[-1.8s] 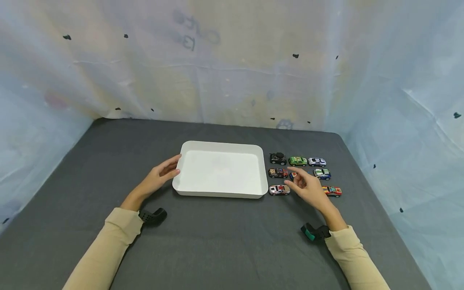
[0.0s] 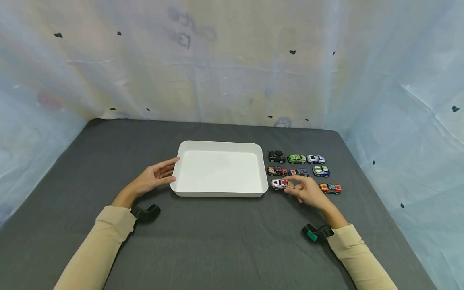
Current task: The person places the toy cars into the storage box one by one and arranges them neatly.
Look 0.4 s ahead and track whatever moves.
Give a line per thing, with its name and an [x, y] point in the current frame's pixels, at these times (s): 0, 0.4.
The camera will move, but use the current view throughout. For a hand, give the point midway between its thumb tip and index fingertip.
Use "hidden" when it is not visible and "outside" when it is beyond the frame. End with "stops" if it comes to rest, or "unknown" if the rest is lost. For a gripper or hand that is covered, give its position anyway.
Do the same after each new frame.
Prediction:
white and red toy car: [281, 184] [274, 176]
right hand: [280, 186] [274, 179]

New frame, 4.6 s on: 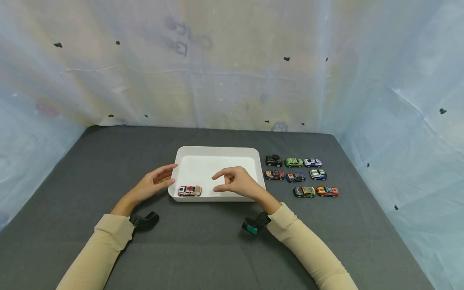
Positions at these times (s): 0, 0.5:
right hand: [210, 186] [237, 177]

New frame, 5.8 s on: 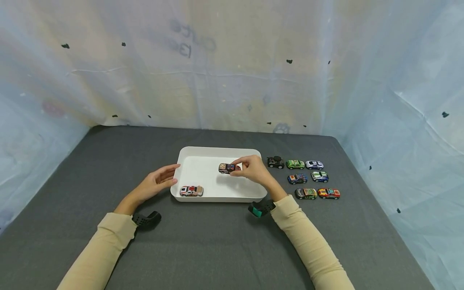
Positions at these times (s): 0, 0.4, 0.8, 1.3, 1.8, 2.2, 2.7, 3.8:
black and red toy race car: [229, 168] [216, 170] [207, 170] [199, 171] [194, 173] [195, 176] stops
right hand: [227, 170] [214, 172] [204, 172] [196, 173] [192, 174] [192, 176] [192, 174] [232, 169]

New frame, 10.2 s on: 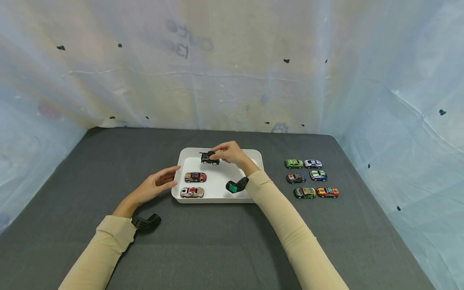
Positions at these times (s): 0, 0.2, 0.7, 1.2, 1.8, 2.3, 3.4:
black toy armored vehicle: [210, 158] [207, 159] [201, 162] stops
right hand: [206, 155] [203, 155] [196, 159] [192, 159] [193, 161] [192, 159] [225, 167]

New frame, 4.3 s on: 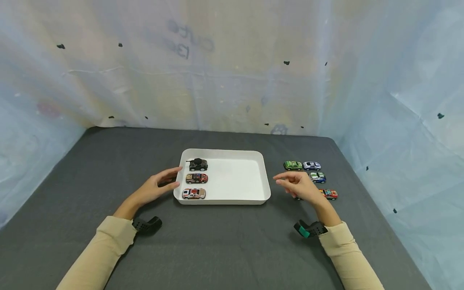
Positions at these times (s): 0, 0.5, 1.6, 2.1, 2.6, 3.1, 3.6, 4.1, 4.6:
black, green and orange toy race car: hidden [302, 194] [304, 194] [304, 193] [302, 186] [288, 183] [274, 179] [257, 182] [244, 185]
right hand: [274, 181] [296, 187] [302, 196] [302, 196] [300, 188] [286, 186] [274, 182] [257, 186] [244, 187]

